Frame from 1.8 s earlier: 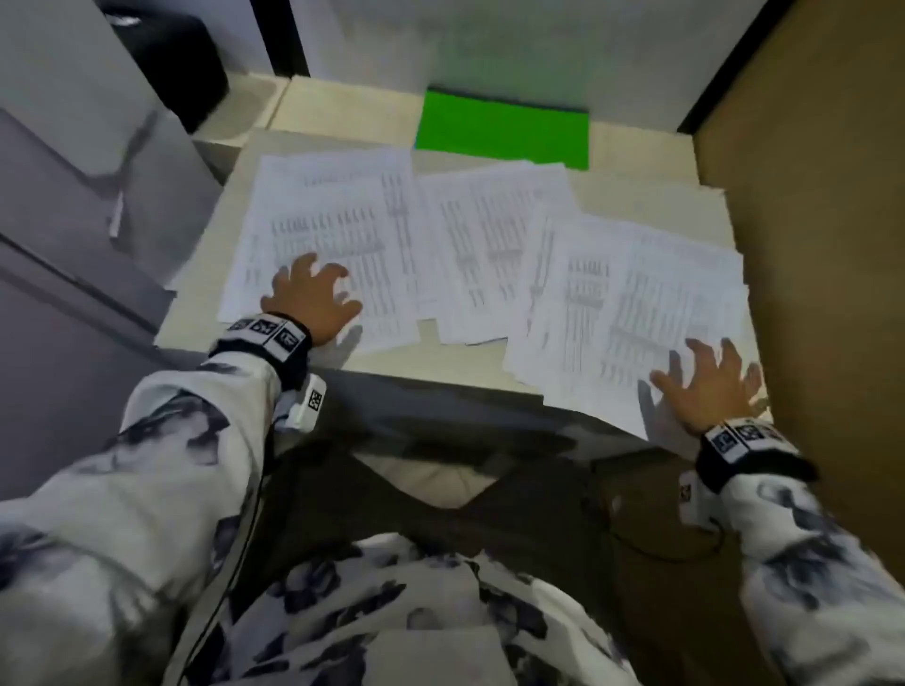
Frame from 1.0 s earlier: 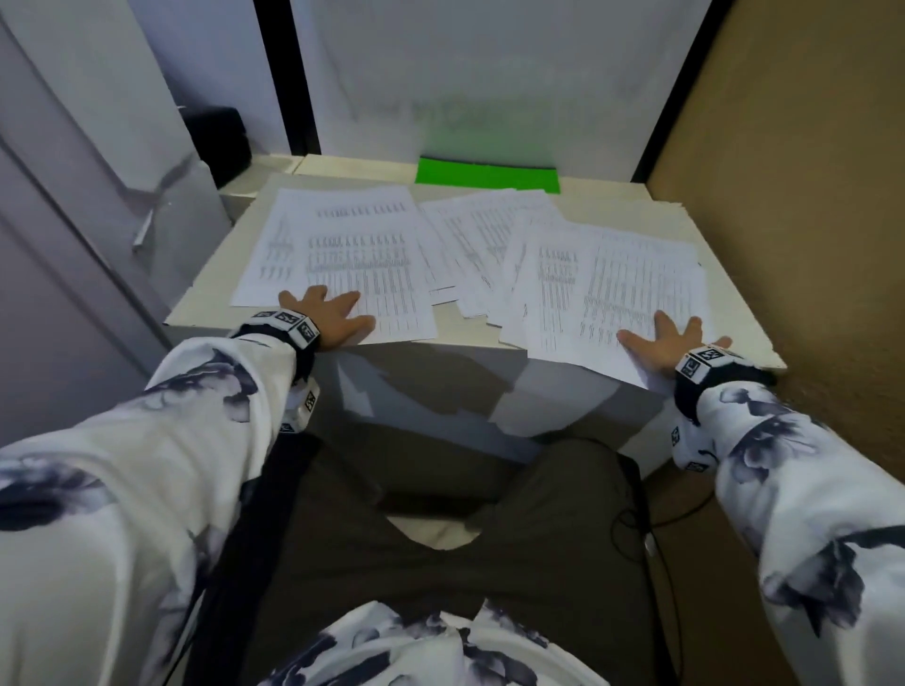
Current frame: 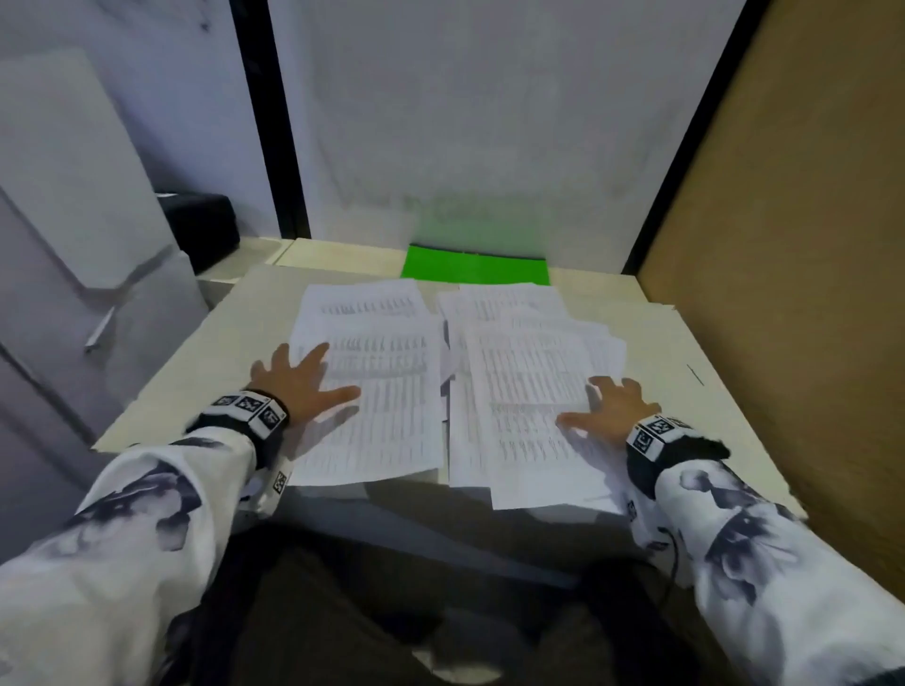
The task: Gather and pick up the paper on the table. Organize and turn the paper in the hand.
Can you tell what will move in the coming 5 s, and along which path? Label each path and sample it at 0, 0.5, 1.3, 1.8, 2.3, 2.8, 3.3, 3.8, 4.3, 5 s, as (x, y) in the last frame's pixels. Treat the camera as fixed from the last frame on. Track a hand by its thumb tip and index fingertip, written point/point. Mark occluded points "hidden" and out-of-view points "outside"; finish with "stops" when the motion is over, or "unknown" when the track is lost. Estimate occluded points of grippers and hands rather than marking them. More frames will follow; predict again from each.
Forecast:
stack of printed white paper sheets: (455, 392) (450, 394) (439, 402) (417, 385) (400, 398) (412, 345) (438, 320) (451, 227) (447, 268) (474, 283)
left hand: (360, 391)/(320, 346) (368, 430)/(352, 378) (368, 391)/(326, 353) (385, 391)/(363, 366) (356, 409)/(367, 376) (381, 345)/(375, 311) (374, 323)/(381, 281) (393, 238)/(365, 178) (404, 283)/(363, 222) (417, 335)/(411, 319)
right hand: (554, 419)/(595, 386) (558, 407)/(605, 386) (490, 402)/(539, 385) (424, 429)/(464, 403) (432, 395)/(461, 370) (474, 351)/(467, 335) (500, 332)/(503, 305) (515, 233)/(530, 211) (491, 294)/(507, 270) (500, 321)/(512, 311)

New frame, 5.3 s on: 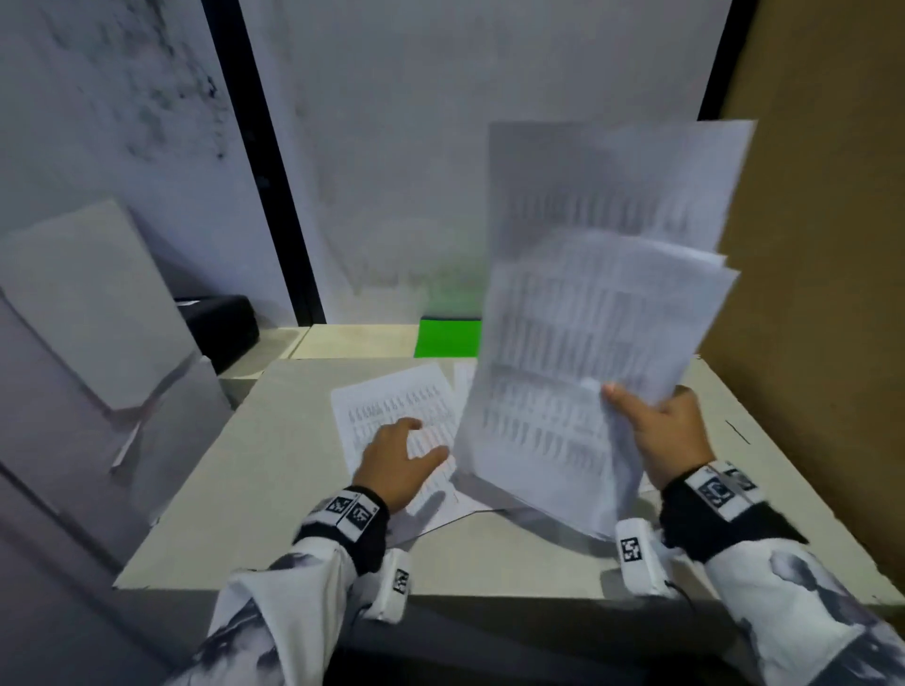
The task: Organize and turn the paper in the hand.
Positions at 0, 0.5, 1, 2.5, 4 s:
stack of printed white paper sheets: (587, 347) (612, 442) (521, 466) (537, 480) (471, 448)
left hand: (450, 448)/(422, 423) (446, 514)/(428, 481) (412, 441)/(356, 435) (437, 445)/(418, 461) (419, 434)/(408, 398)
right hand: (605, 388)/(610, 386) (651, 456)/(650, 449) (565, 473)/(569, 461) (592, 482)/(585, 466) (548, 429)/(545, 435)

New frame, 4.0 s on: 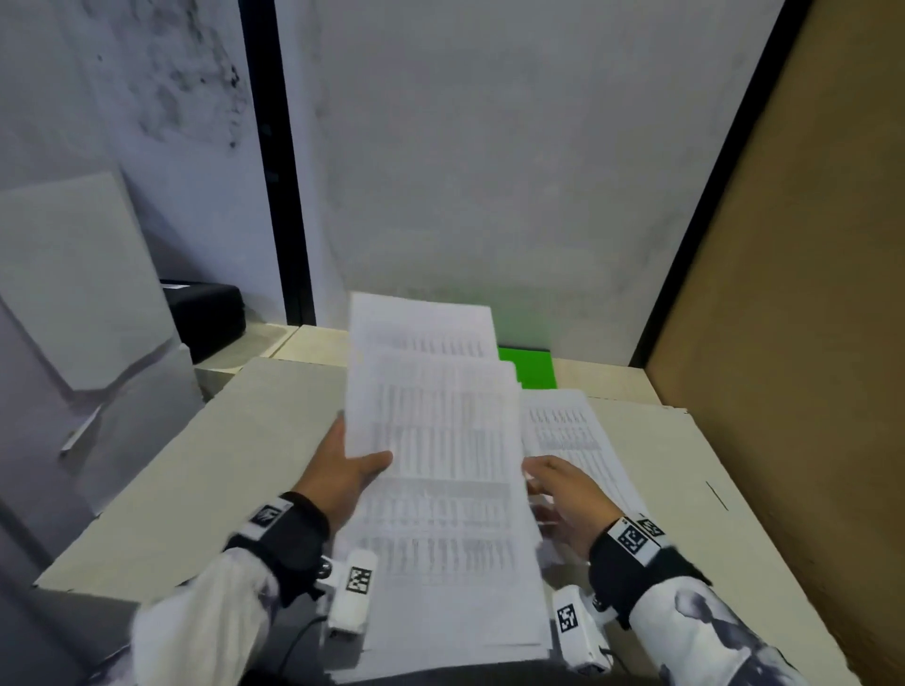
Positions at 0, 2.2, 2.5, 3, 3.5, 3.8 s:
stack of printed white paper sheets: (441, 481) (225, 434) (247, 445) (351, 480) (275, 516) (152, 513)
left hand: (389, 459)/(383, 418) (152, 406)/(156, 360) (194, 425)/(203, 381) (280, 421)/(220, 379) (220, 490)/(221, 465) (107, 481)/(107, 454)
right hand: (523, 470)/(520, 476) (499, 502)/(523, 485) (537, 451)/(553, 439) (442, 367)/(430, 344) (313, 504)/(354, 505) (397, 513)/(490, 474)

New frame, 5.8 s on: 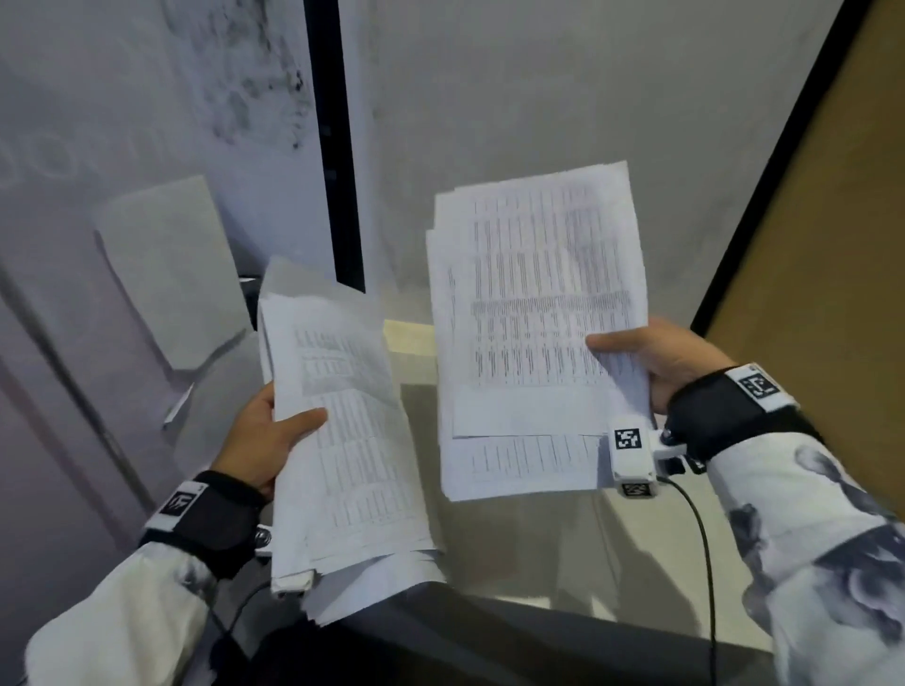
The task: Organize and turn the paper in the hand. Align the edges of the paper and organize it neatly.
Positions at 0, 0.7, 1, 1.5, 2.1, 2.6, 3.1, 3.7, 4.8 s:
stack of printed white paper sheets: (346, 438) (530, 424) (567, 334) (565, 359) (553, 354) (554, 367) (554, 348) (554, 353) (546, 384)
left hand: (321, 415)/(320, 390) (481, 423)/(472, 368) (479, 365)/(423, 267) (492, 357)/(494, 335) (485, 348)/(487, 338) (497, 374)/(469, 341) (502, 359)/(486, 335) (506, 362)/(490, 337) (469, 241)/(475, 240)
right hand: (588, 352)/(579, 329) (587, 446)/(580, 417) (614, 396)/(636, 350) (614, 398)/(623, 368) (600, 398)/(606, 394) (616, 401)/(622, 378) (615, 370)/(615, 353) (602, 388)/(603, 367) (595, 406)/(603, 381)

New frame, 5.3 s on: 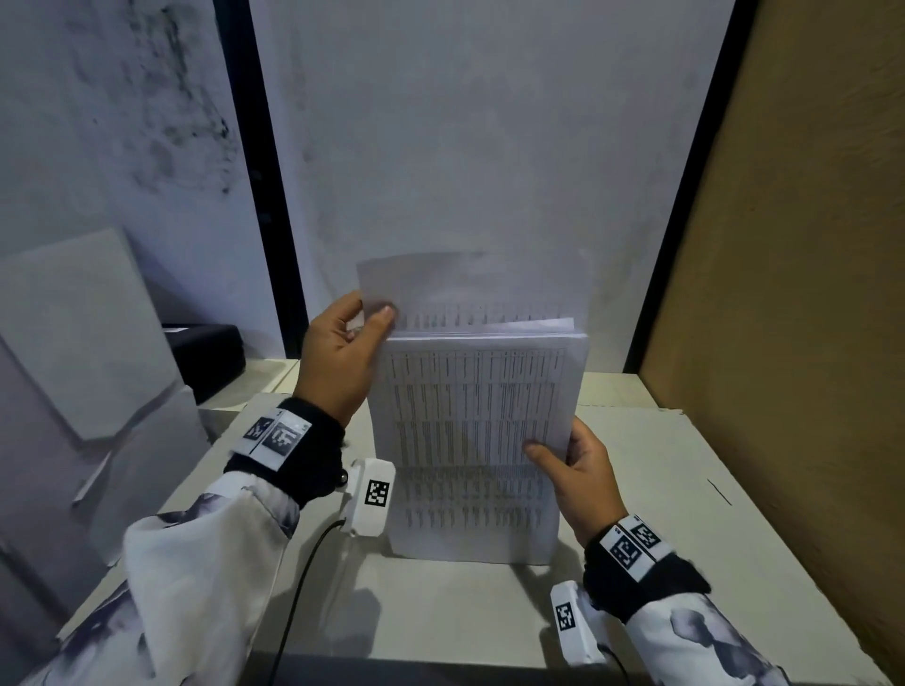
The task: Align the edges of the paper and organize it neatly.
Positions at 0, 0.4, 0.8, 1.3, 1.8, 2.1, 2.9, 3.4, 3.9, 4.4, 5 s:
stack of printed white paper sheets: (477, 427) (473, 428) (480, 439) (454, 451) (477, 440) (488, 415) (480, 442) (475, 446) (484, 447) (459, 453) (485, 464)
right hand: (530, 443)/(533, 416) (530, 442)/(527, 422) (536, 435)/(536, 412) (527, 419)/(528, 389) (542, 422)/(531, 400) (545, 420)/(547, 389) (548, 445)/(540, 421) (527, 443)/(521, 425) (528, 427)/(522, 405) (523, 410)/(514, 397) (547, 423)/(515, 409)

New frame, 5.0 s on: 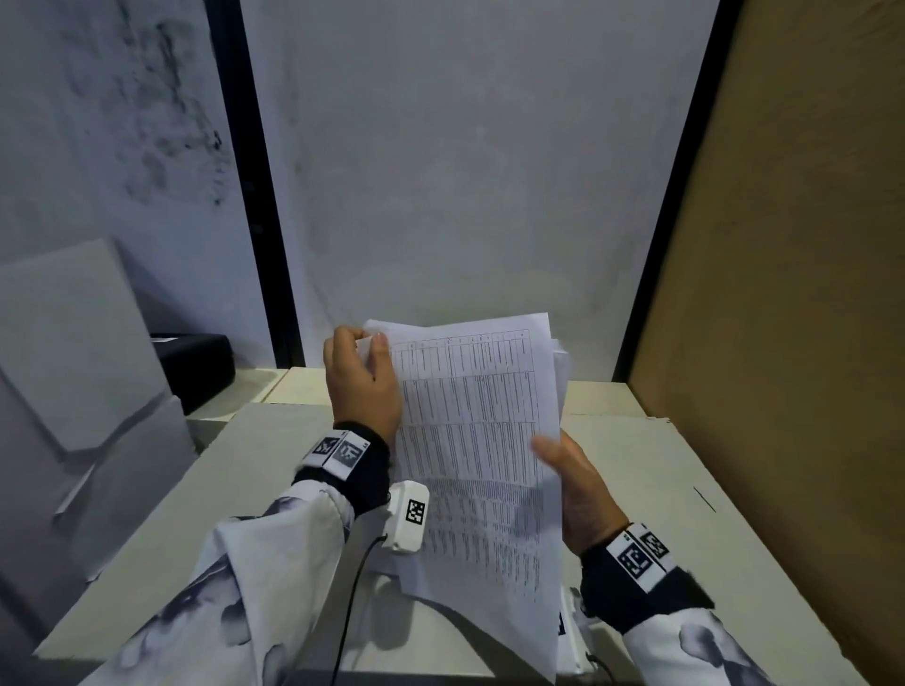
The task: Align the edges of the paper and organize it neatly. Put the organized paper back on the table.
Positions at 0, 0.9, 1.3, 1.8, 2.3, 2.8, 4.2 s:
stack of printed white paper sheets: (471, 474) (468, 452) (461, 461) (464, 464) (463, 450) (467, 408) (382, 476)
left hand: (374, 336)/(367, 345) (423, 427)/(394, 399) (392, 429)/(394, 424) (379, 419)/(390, 409) (398, 512)/(400, 508) (388, 494)/(392, 480) (291, 553)/(309, 550)
right hand: (531, 433)/(501, 419) (541, 447)/(530, 419) (533, 457)/(521, 424) (535, 464)/(527, 430) (527, 513)/(513, 486) (529, 497)/(522, 459) (446, 564)/(424, 527)

